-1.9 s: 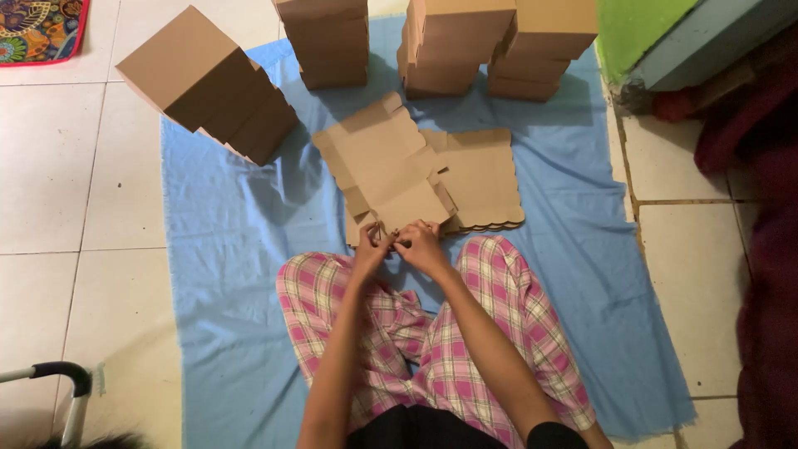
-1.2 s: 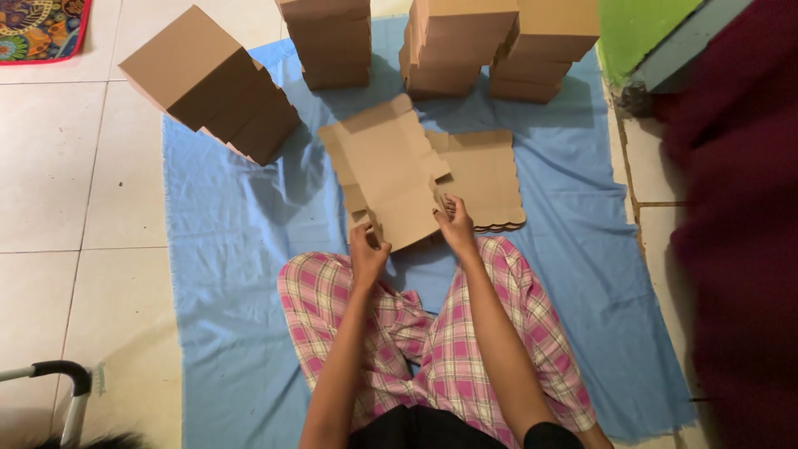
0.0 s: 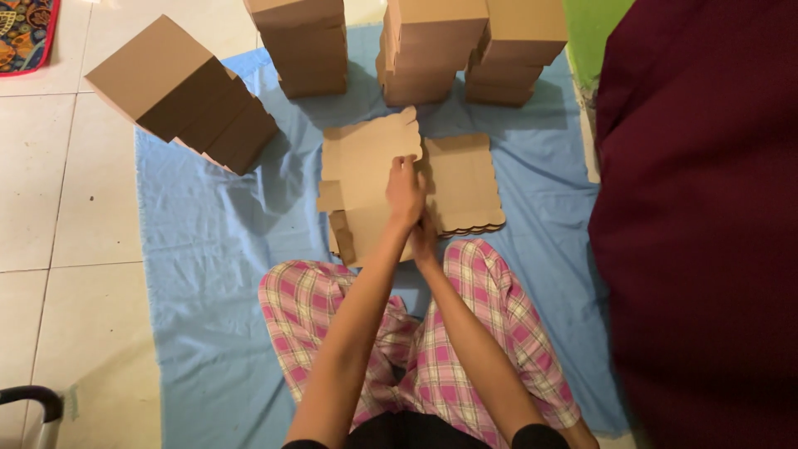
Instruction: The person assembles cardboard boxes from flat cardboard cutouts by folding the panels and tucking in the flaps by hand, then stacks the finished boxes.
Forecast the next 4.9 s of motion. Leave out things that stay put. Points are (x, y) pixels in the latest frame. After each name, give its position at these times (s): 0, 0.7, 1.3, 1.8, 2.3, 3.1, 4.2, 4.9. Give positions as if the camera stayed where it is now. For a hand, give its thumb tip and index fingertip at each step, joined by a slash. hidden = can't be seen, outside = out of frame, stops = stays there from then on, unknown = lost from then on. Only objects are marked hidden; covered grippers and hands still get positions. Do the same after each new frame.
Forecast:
brown cardboard box cutout with scalloped edges: (370, 190) (390, 188) (388, 194) stops
left hand: (422, 176)/(417, 159) (415, 215)/(413, 213) (411, 228)/(410, 224) stops
right hand: (409, 213)/(412, 201) (424, 215)/(434, 216) (421, 215)/(423, 215) (422, 216)/(424, 215) (421, 218)/(420, 220) (429, 217)/(431, 217) stops

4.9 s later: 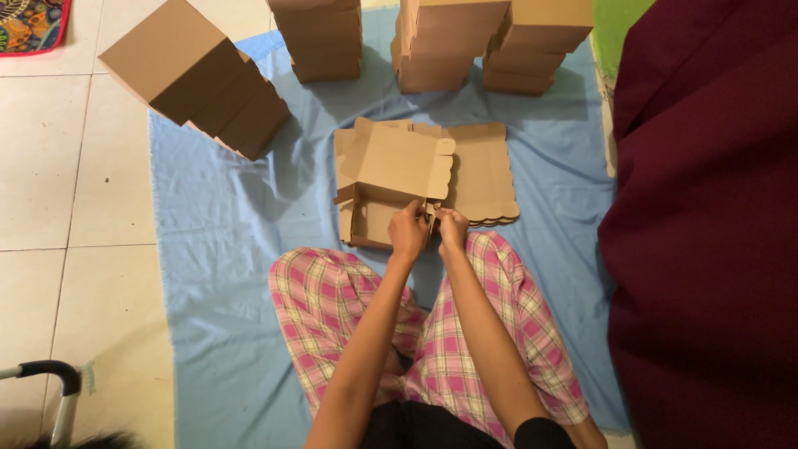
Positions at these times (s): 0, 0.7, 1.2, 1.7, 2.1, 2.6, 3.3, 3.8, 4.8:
right hand: (438, 210)/(439, 207) (436, 210)/(437, 207) (436, 212)/(437, 208) (426, 207)/(429, 210) (427, 210)/(429, 212) (429, 211)/(431, 212) (426, 213)/(429, 212) (423, 210)/(428, 221) (421, 214)/(426, 219)

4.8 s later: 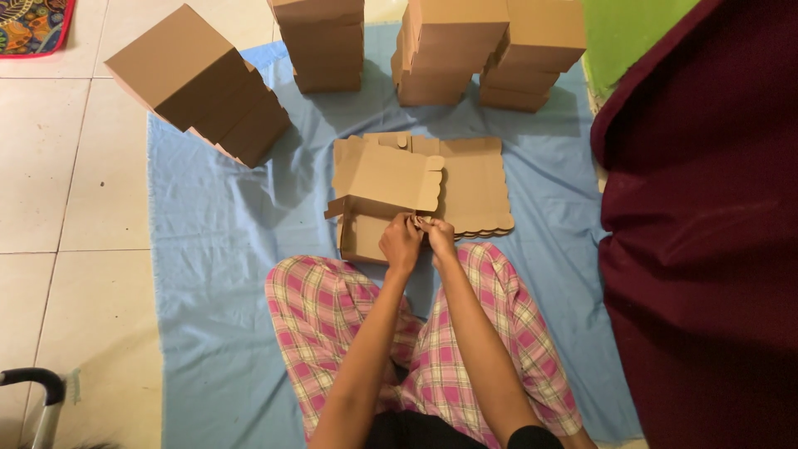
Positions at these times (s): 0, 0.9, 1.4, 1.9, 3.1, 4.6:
brown cardboard box cutout with scalloped edges: (384, 200) (381, 201) (383, 199) (382, 199) (384, 202) (404, 204)
left hand: (408, 222)/(411, 220) (406, 222)/(409, 218) (413, 224)/(415, 217) (414, 224)/(413, 215) (415, 225)/(415, 216) (363, 233)/(317, 216)
right hand: (419, 221)/(424, 226) (419, 221)/(422, 224) (422, 220)/(424, 222) (419, 220)/(420, 222) (420, 220)/(421, 216) (440, 216)/(443, 202)

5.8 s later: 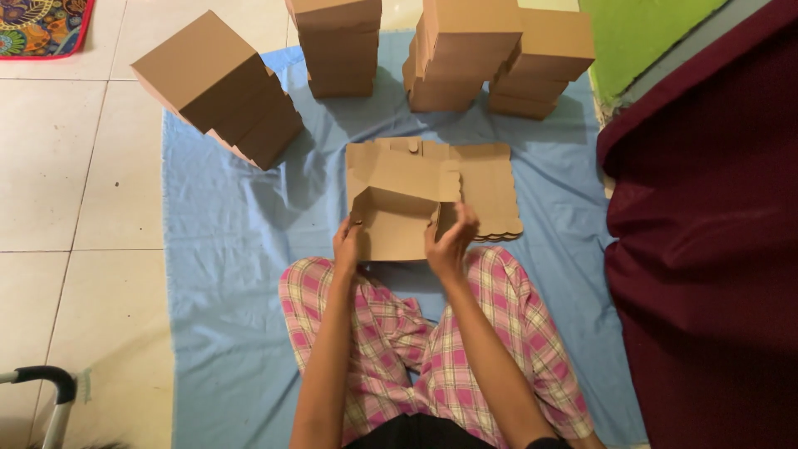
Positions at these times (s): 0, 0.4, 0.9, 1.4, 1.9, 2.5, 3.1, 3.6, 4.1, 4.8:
brown cardboard box cutout with scalloped edges: (399, 210) (431, 219) (435, 214) (432, 214) (408, 205) (419, 211) stops
left hand: (359, 225)/(353, 212) (384, 240)/(389, 217) (389, 248)/(395, 218) (392, 236)/(388, 216) (371, 231)/(370, 232) (379, 233)/(377, 232) stops
right hand: (433, 220)/(456, 199) (387, 238)/(386, 210) (409, 219)/(416, 215) (411, 214)/(411, 209) (388, 227)/(385, 225) (397, 227)/(396, 223) stops

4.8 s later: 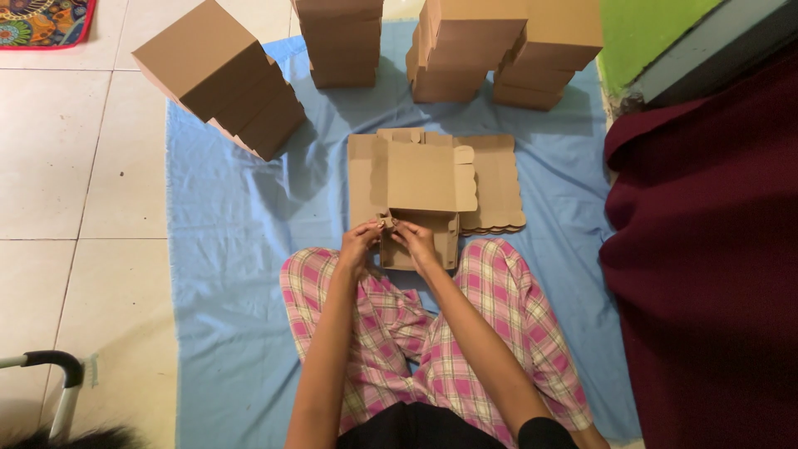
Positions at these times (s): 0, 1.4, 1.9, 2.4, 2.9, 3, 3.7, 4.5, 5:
brown cardboard box cutout with scalloped edges: (420, 206) (422, 207) (423, 208) (421, 210) (421, 213) (421, 213) (417, 210) (426, 215) (406, 219)
left hand: (381, 230)/(381, 227) (382, 226)/(377, 227) (387, 232)/(383, 229) (388, 235)/(383, 230) (392, 233)/(384, 228) (395, 232)/(385, 228) (386, 233)/(380, 215) (386, 229)/(379, 214) (370, 216)/(370, 215)
right hand: (397, 225)/(394, 221) (391, 238)/(389, 223) (398, 224)/(394, 220) (398, 227)/(395, 220) (394, 234)/(399, 222) (395, 235)/(395, 223) (466, 197)/(487, 194) (480, 193)/(491, 184) (452, 192)/(447, 184)

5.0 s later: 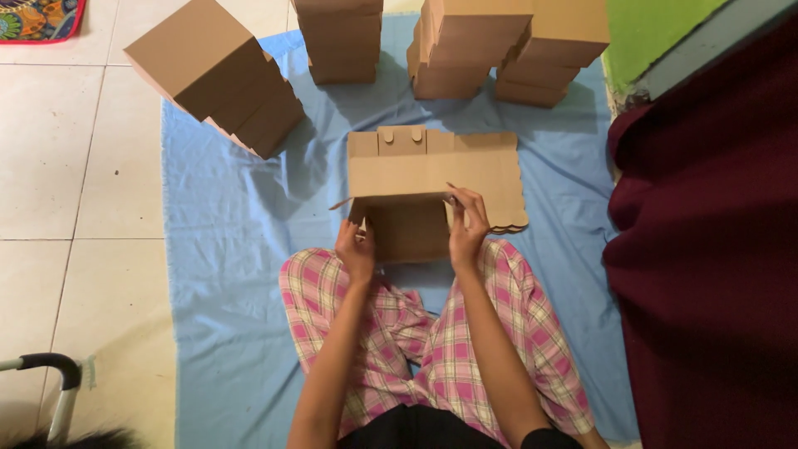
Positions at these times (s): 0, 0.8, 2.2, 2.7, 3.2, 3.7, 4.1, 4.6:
brown cardboard box cutout with scalloped edges: (404, 222) (382, 220) stops
left hand: (368, 219)/(368, 217) (421, 220)/(408, 222) (417, 226)/(419, 219) (420, 224)/(421, 217) (420, 223)/(422, 218) (413, 224)/(418, 219) (420, 224)/(420, 222) (417, 223)/(416, 216)
right hand: (451, 196)/(446, 188) (424, 215)/(419, 211) (429, 216)/(429, 214) (429, 217)/(430, 214) (429, 217)/(430, 214) (426, 212)/(428, 210) (424, 217)/(426, 215) (431, 218)/(433, 216)

